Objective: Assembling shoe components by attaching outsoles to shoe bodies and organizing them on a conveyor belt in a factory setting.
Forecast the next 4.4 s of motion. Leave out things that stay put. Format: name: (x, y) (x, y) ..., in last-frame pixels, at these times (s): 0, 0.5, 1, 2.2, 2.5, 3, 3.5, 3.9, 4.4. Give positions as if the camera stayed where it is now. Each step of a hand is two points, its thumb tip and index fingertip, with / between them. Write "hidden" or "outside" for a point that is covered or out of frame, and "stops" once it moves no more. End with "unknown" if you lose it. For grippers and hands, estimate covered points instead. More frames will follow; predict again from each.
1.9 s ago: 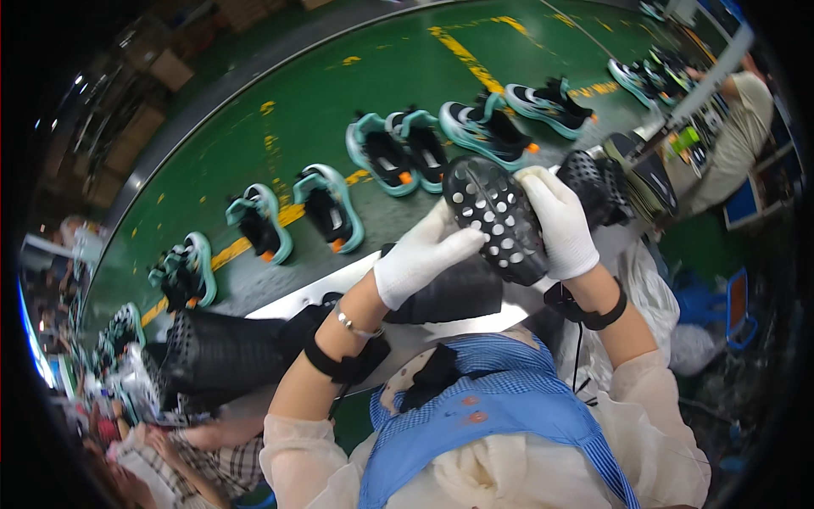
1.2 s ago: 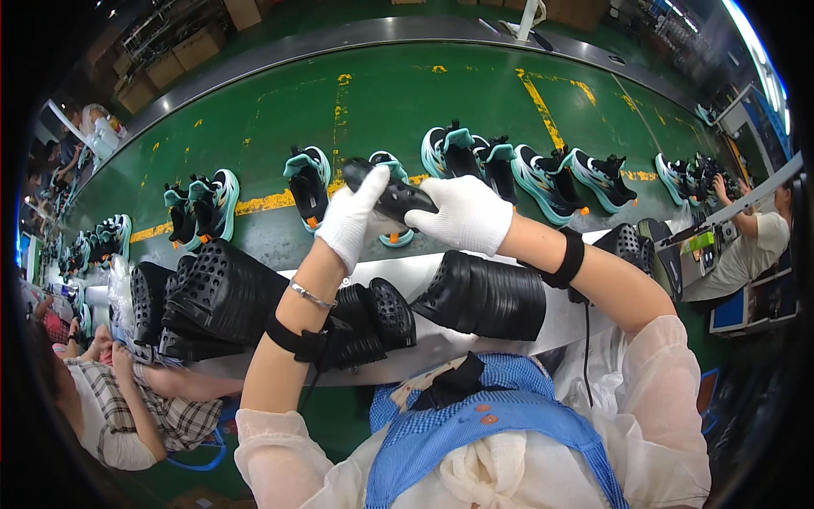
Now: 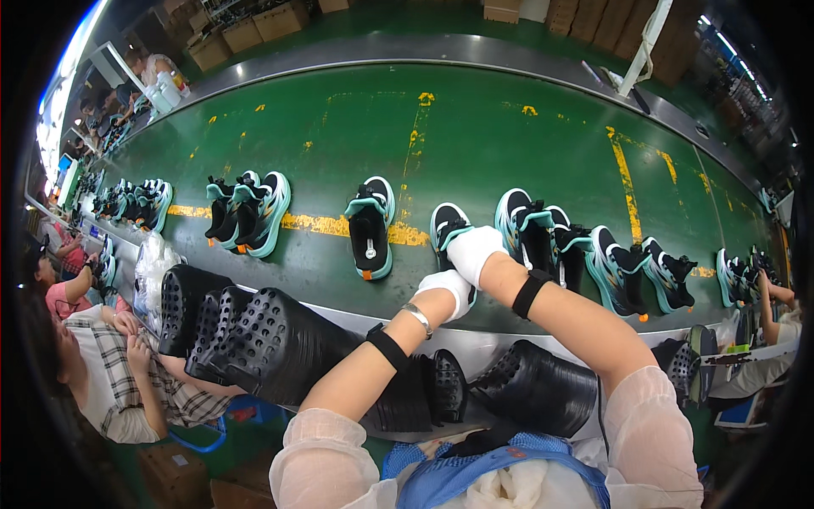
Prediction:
black and teal sneaker: (453, 244) (446, 249) (423, 244) stops
black and teal sneaker: (524, 229) (524, 229) (524, 229) (524, 229) (524, 229) (517, 228) (500, 232) stops
black perforated shoe insert: hidden hidden (467, 387) (503, 376) (525, 323) (544, 253) hidden hidden hidden
left hand: (467, 297)/(463, 294) (451, 282)/(437, 275) (444, 393)/(448, 362) (507, 366)/(511, 328) (522, 259)/(516, 257) (530, 290)/(523, 270) (538, 291)/(519, 282) stops
right hand: (461, 258)/(464, 257) (466, 281)/(474, 277) (448, 370)/(449, 375) (520, 340)/(510, 340) (540, 366)/(554, 338) (568, 272)/(571, 278) (513, 238)/(515, 239) (516, 250)/(521, 250) (509, 250)/(514, 244)

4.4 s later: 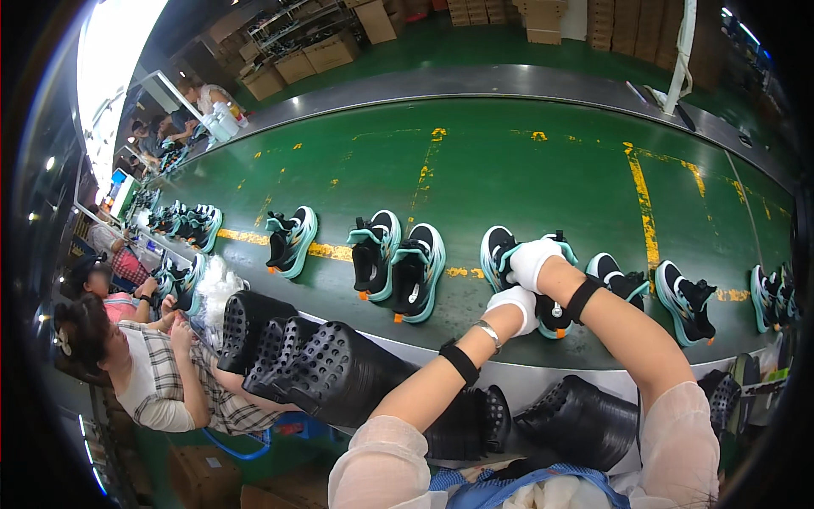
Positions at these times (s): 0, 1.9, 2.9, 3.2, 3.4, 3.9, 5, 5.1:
black and teal sneaker: (504, 265) (504, 277) (503, 288) stops
black and teal sneaker: (555, 286) (550, 280) (558, 298) (558, 298) (558, 298) (558, 298) (579, 286) (611, 294)
black and teal sneaker: (617, 284) (617, 284) (617, 284) (617, 284) (617, 284) (617, 284) (664, 274) (676, 270)
black perforated shoe insert: hidden hidden (535, 411) (575, 362) (574, 384) (538, 422) hidden hidden
left hand: (538, 318)/(526, 309) (517, 323)/(505, 316) (517, 435)/(518, 406) (524, 407)/(503, 366) (550, 419)/(531, 375) (542, 439)/(541, 401) (588, 319)/(573, 312) (616, 333)/(598, 324)
right hand: (513, 280)/(521, 273) (543, 333)/(550, 323) (541, 393)/(542, 392) (595, 343)/(582, 343) (596, 362)/(582, 364) (541, 394)/(538, 394) (674, 311)/(675, 299) (683, 310)/(687, 296)

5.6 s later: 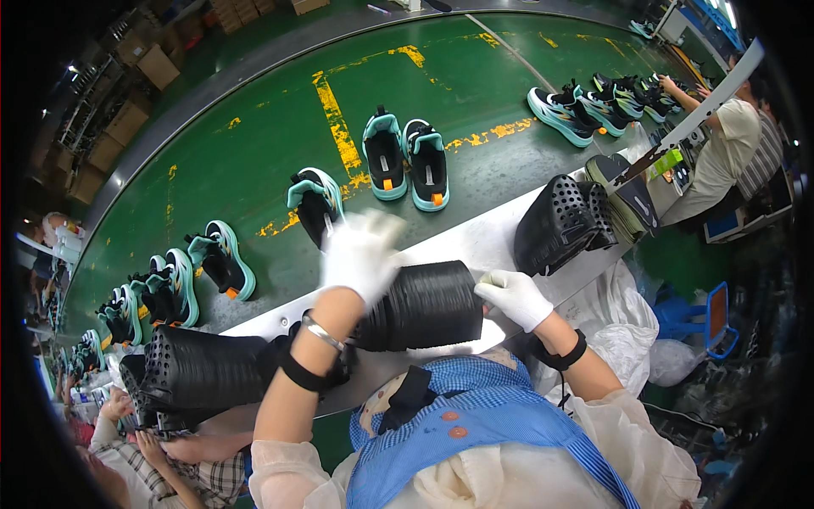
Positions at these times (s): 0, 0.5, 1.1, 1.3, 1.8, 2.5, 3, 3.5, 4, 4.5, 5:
black and teal sneaker: (317, 207) (317, 207) (317, 207) (317, 207) (311, 209) (312, 209) (308, 211) (270, 223) (236, 249) stops
black and teal sneaker: (384, 155) (384, 155) (384, 155) (384, 155) (384, 155) (384, 155) (384, 155) (384, 155) (384, 155) (357, 167) (374, 183)
black and teal sneaker: (426, 165) (426, 165) (426, 165) (426, 165) (426, 165) (426, 165) (426, 165) (413, 163) (404, 175) (424, 165) (425, 158)
black perforated shoe insert: hidden (480, 288) (334, 236) (279, 242) (319, 226) hidden hidden hidden hidden hidden hidden
stack of black shoe inserts: (417, 305) (414, 301) (448, 295) stops
left hand: (399, 253)/(397, 226) (466, 308)/(476, 273) (325, 209)/(343, 201) (262, 208)/(271, 208) (336, 255)/(330, 246) (352, 250)/(346, 243) (353, 250)/(346, 243) (297, 249)/(283, 246) (263, 266)/(248, 265) (385, 207)/(372, 203) (400, 222)/(381, 212)
right hand: (479, 287)/(478, 296) (489, 273)/(485, 277) (366, 228)/(346, 208) (314, 266)/(328, 244) (325, 226)/(359, 231) (324, 220)/(328, 217) (311, 213)/(312, 212) (390, 197)/(403, 195) (409, 210)/(416, 208) (450, 192)/(452, 189) (438, 190)/(440, 177)

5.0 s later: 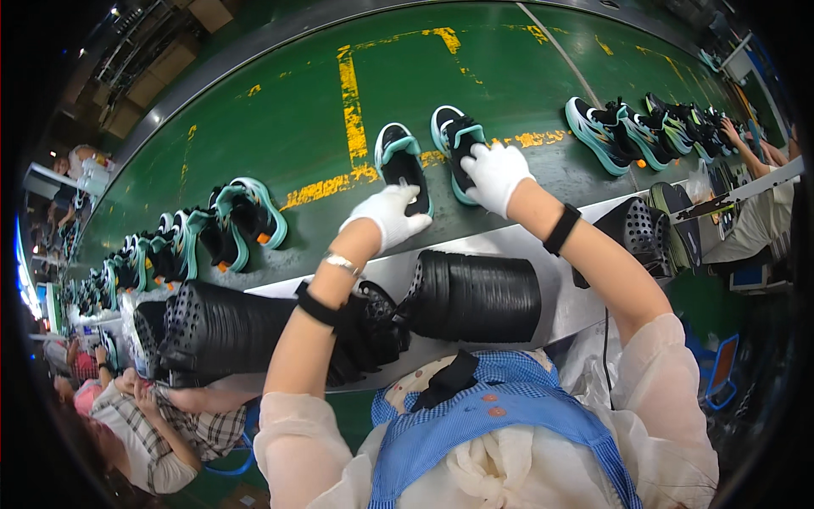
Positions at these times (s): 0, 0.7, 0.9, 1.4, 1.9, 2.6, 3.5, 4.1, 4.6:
black and teal sneaker: (402, 171) (390, 173) stops
black perforated shoe insert: hidden (371, 315) (358, 255) (380, 303) (402, 197) hidden hidden hidden hidden
black perforated shoe insert: hidden hidden hidden hidden hidden hidden hidden (554, 296) (562, 270)
stack of black shoe inserts: (472, 296) (472, 296) (472, 296) (472, 296) (472, 296) (472, 296) (472, 296) (495, 278) (497, 278)
left hand: (419, 219)/(403, 204) (370, 343)/(355, 310) (348, 335)/(325, 298) (355, 293)/(368, 246) (394, 210)/(394, 213) (434, 220)/(421, 214) (451, 219)/(443, 191) (552, 298)/(565, 267) (551, 294)/(560, 260)
right hand: (466, 191)/(472, 178) (380, 304)/(380, 300) (376, 261)/(373, 257) (417, 301)/(415, 286) (429, 220)/(450, 224) (400, 179)/(401, 176) (526, 213)/(535, 217) (561, 275)/(551, 280) (578, 267)/(571, 274)

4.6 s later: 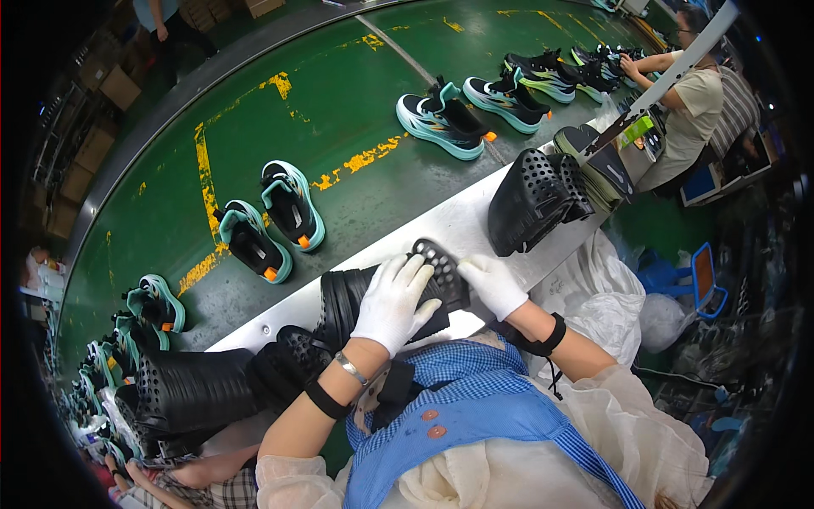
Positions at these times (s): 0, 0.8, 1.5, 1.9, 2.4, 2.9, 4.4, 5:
black and teal sneaker: (293, 205) (293, 205) (286, 203) (284, 204) (275, 213) (280, 210) (283, 217) (283, 217)
black perforated shoe insert: (441, 274) (289, 248) (291, 210) hidden hidden hidden hidden hidden
stack of black shoe inserts: (375, 303) (399, 299) (399, 299) (399, 299) (399, 299) (399, 299) (413, 278) (419, 274)
left hand: (433, 303)/(429, 267) (284, 231)/(285, 226) (320, 235)/(314, 228) (331, 241)/(322, 237) (323, 251)/(315, 243) (322, 246)/(307, 237) (352, 350)/(321, 324) (395, 300)/(363, 292)
right hand: (462, 264)/(459, 273) (319, 265)/(339, 238) (294, 206)/(309, 200) (297, 221)/(298, 216) (292, 231)/(287, 228) (282, 218)/(291, 212) (444, 257)/(446, 266) (465, 257)/(455, 264)

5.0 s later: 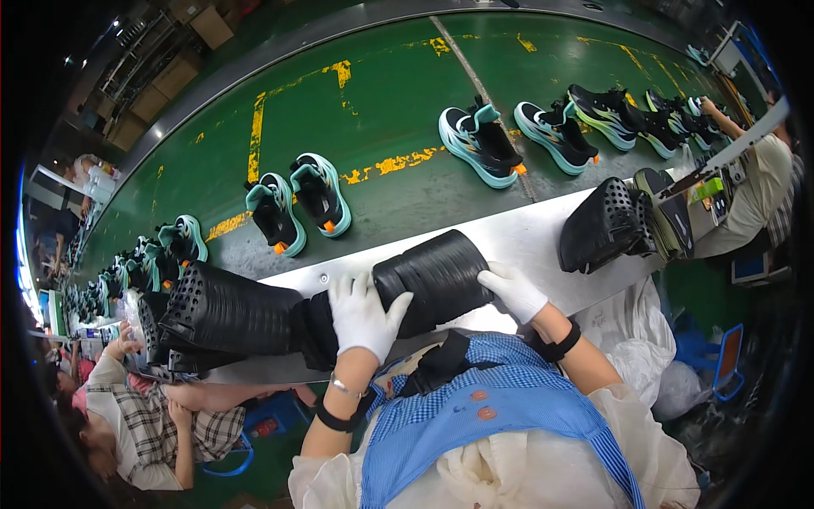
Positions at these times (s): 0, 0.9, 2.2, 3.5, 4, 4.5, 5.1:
stack of black shoe inserts: (430, 280) (450, 264) (476, 268) (362, 338) hidden hidden hidden
large empty cardboard box: hidden hidden hidden (362, 507) (362, 507) (345, 503) (281, 501)
left hand: (399, 297)/(372, 282) (448, 310)/(423, 256) (455, 308)/(425, 274) (405, 483)/(413, 480) (447, 492)/(461, 481) (413, 485)/(413, 483) (312, 503)/(329, 501)
right hand: (482, 276)/(472, 280) (499, 261)/(492, 248) (519, 255)/(520, 235) (320, 335)/(323, 331) (266, 406)/(267, 401) (262, 441)/(262, 436) (267, 430)/(271, 427)

